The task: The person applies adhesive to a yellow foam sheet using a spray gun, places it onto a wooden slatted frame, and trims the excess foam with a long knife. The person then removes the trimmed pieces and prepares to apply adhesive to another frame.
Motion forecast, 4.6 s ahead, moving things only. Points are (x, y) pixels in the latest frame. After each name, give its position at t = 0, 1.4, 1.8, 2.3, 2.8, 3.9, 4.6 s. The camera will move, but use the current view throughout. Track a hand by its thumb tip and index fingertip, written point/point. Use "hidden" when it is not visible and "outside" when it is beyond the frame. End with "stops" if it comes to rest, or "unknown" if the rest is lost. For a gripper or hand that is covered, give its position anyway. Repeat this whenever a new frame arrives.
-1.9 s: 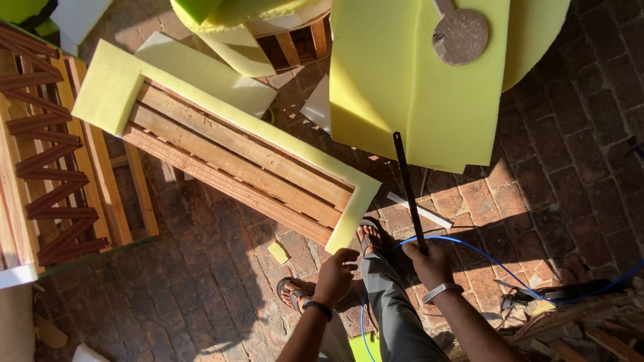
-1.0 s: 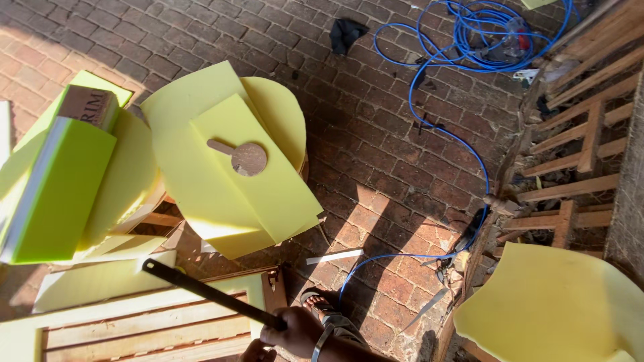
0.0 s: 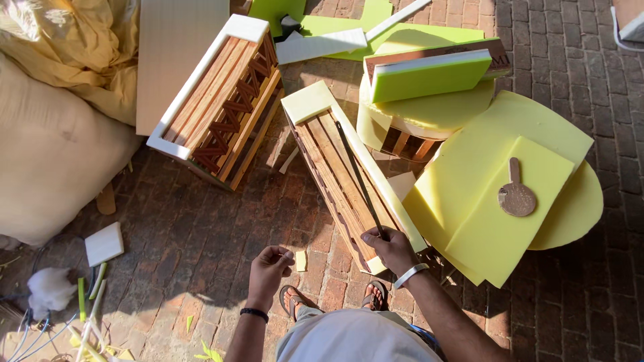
long knife blade: (359, 179) (336, 179) (344, 152) (376, 148) (382, 145) (414, 285) hidden
left hand: (289, 251)/(289, 256) (222, 233)/(220, 228) (223, 209)/(223, 208) (250, 167)/(249, 167) (264, 128)/(261, 128) (303, 177)/(310, 172) (341, 270)/(345, 261)
right hand: (366, 238)/(367, 242) (302, 230)/(301, 233) (314, 195)/(316, 199) (339, 179)/(340, 183) (328, 162)/(329, 167) (331, 259)/(330, 259) outside

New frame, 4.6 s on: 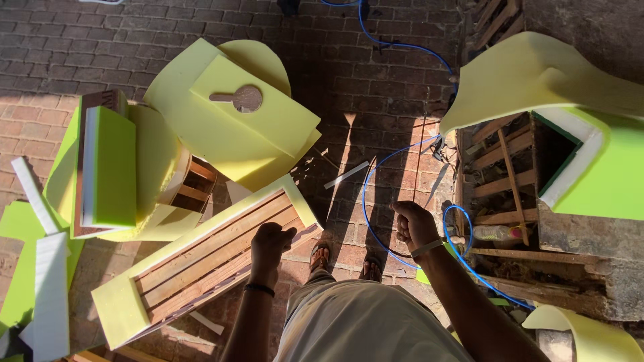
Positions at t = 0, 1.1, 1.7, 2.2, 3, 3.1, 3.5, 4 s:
long knife blade: hidden (525, 230) outside (641, 317) (641, 317) (641, 317) hidden hidden
glue-crusted metal spray gun: hidden (579, 198) (579, 198) (577, 226) (560, 210) (511, 197) (379, 171) (232, 214)
blue air hose: (370, 176) (370, 176) (370, 176) (370, 176) (372, 213) (354, 200) (301, 245) (337, 168)
left hand: (291, 230)/(284, 228) (364, 138)/(367, 134) (449, 194)/(447, 189) (422, 223)/(414, 213) (453, 238)/(442, 226) (459, 246)/(449, 228) (392, 246)/(385, 240) (206, 312)/(198, 317)
right hand: (395, 206)/(393, 208) (490, 218)/(489, 220) outside (625, 229)/outside outside (581, 207)/(629, 187) (387, 204)/(409, 155) (178, 316)/(156, 276)

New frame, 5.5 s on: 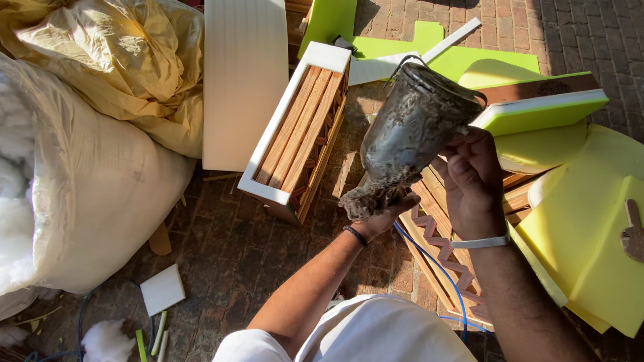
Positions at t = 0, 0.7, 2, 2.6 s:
glue-crusted metal spray gun: (408, 139) (398, 24) (353, 19) (356, 16)
blue air hose: (448, 280) (431, 172) (415, 101) (411, 98)
left hand: (413, 203)/(403, 205) (422, 144)/(429, 155) (297, 130)/(300, 133) (302, 125)/(305, 130)
right hand: (446, 170)/(448, 134) (388, 77)/(382, 70) (358, 53)/(361, 53) (362, 49)/(364, 49)

